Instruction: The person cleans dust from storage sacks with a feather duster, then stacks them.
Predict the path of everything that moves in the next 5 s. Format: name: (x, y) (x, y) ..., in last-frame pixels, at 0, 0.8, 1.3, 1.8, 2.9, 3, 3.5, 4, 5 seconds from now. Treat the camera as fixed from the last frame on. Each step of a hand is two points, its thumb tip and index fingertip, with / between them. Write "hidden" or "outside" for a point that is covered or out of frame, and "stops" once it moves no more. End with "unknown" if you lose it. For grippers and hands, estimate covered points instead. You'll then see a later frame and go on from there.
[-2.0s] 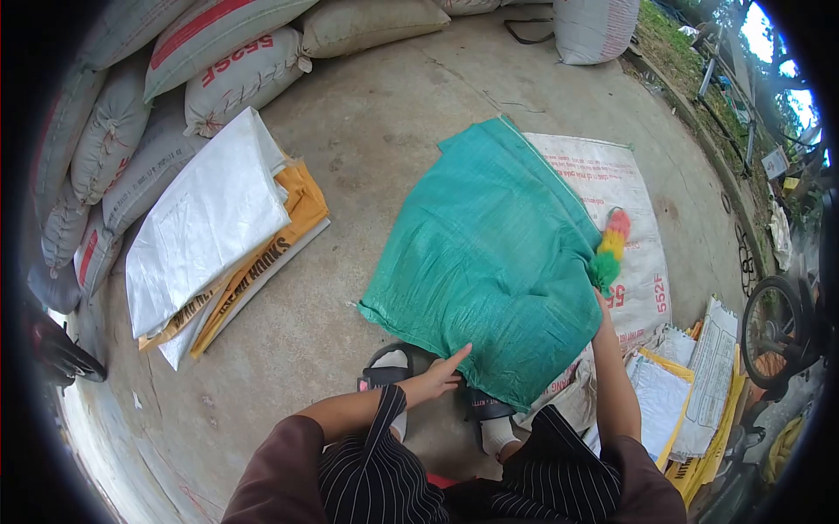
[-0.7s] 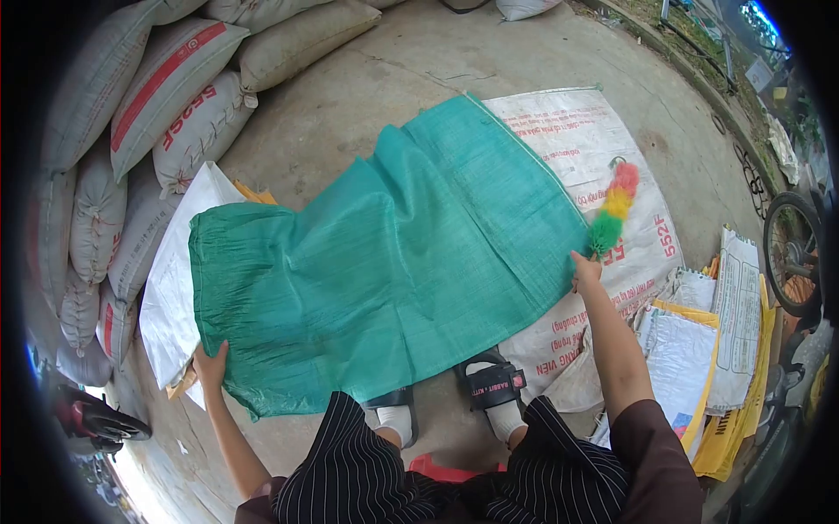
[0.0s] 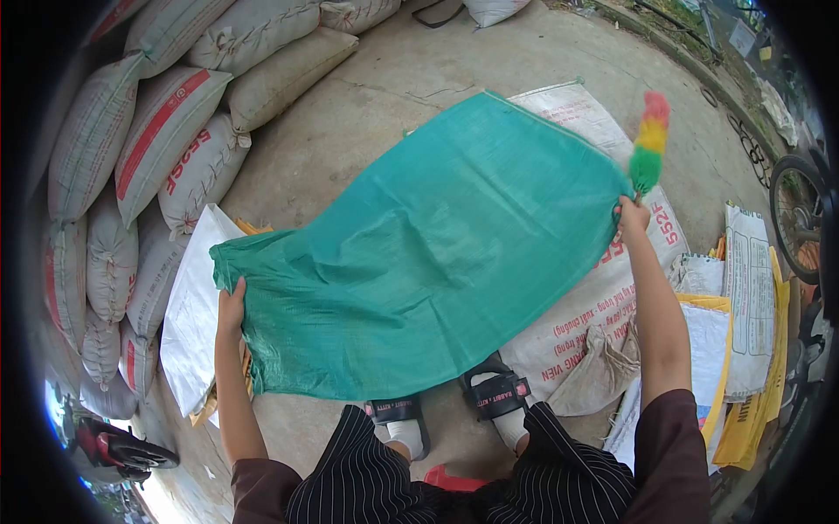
green woven sack: (419, 255) (472, 231) (459, 223) (462, 243) (460, 245) (455, 249) (458, 253) (463, 256) (461, 263)
multicolored feather duster: (649, 147) (689, 187) (518, 251) (430, 342) (469, 286) (485, 272) (629, 204) (656, 241) (382, 332)
left hand: (239, 279)/(243, 279) (307, 310)/(320, 306) (373, 330)/(353, 323) (378, 373)/(378, 368) (345, 332)/(344, 337) (344, 339)/(339, 340) (325, 344)/(322, 335) (316, 344)/(314, 338) (322, 360)/(321, 353)
right hand: (622, 197)/(622, 203) (668, 243)/(664, 248) (557, 318)/(557, 326) (512, 351)/(520, 349) (531, 331)/(538, 336) (543, 325)/(550, 330) (618, 268)/(615, 275) (648, 299)/(648, 302) (467, 316)/(479, 314)

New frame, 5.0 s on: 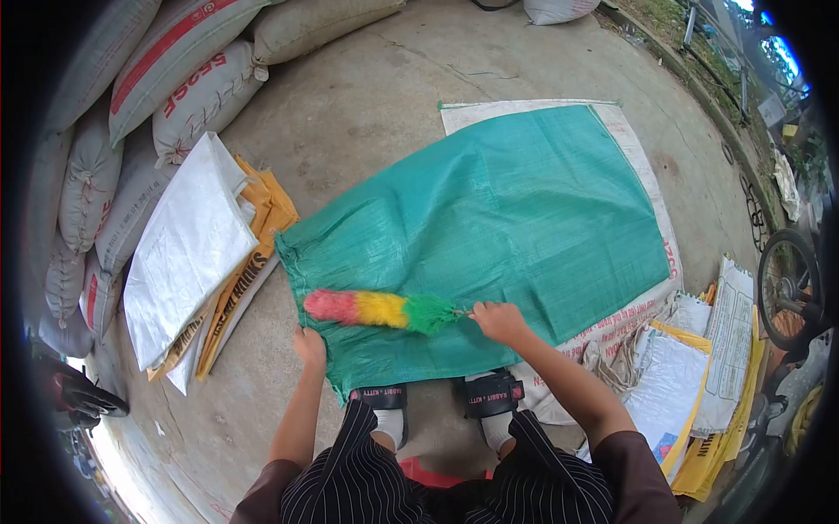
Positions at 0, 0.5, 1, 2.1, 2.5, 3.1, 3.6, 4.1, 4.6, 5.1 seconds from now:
green woven sack: (475, 252) (468, 256) (483, 246) (453, 234) (489, 250) (526, 256) (481, 260) (463, 261) (472, 260) (485, 252)
multicolored feather duster: (383, 310) (527, 169) (634, 199) hidden hidden (705, 128) (737, 244) (467, 322) (391, 333) (382, 321)
left hand: (306, 330)/(304, 322) (300, 327)/(298, 323) (292, 314)/(285, 314) outside/(173, 424) (193, 299)/(225, 315) (273, 291)/(274, 316) (322, 358)/(321, 359) (302, 343)/(312, 352) (314, 347)/(309, 347) (311, 359)/(306, 358)
right hand: (479, 309)/(490, 309) (563, 245)/(566, 253) (639, 256)/(635, 265) (558, 200)/(557, 229) (630, 242)/(614, 257) (706, 226)/(694, 231) (689, 313)/(678, 318) (549, 340)/(556, 343) (483, 330)/(493, 328) (457, 281)/(466, 276)

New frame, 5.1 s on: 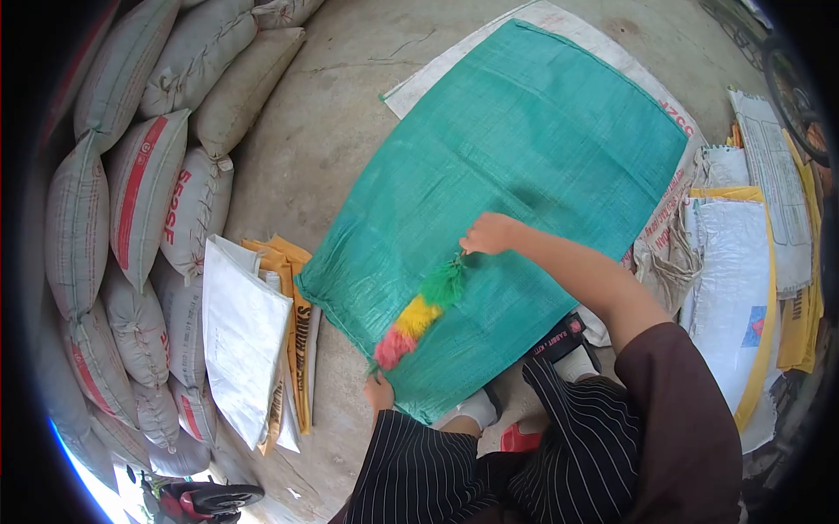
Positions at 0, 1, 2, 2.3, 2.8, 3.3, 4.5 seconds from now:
green woven sack: (492, 203) (483, 231) (480, 211) (481, 220) (483, 218) (489, 221) (398, 218)
multicolored feather duster: (419, 314) (665, 96) (563, 143) (599, 193) (529, 260) (621, 123) (538, 132)
left hand: (381, 374)/(378, 374) (362, 403)/(359, 408) (360, 358)/(353, 362) (367, 378)/(362, 381) (365, 383)/(360, 386) (366, 364)/(371, 356) (480, 179)/(474, 168)
right hand: (469, 246)/(476, 237) (661, 144)/(658, 155) (619, 235)/(623, 238) (660, 248)/(661, 251) (620, 230)/(627, 230) (658, 206)/(654, 219) (553, 217)/(546, 227)

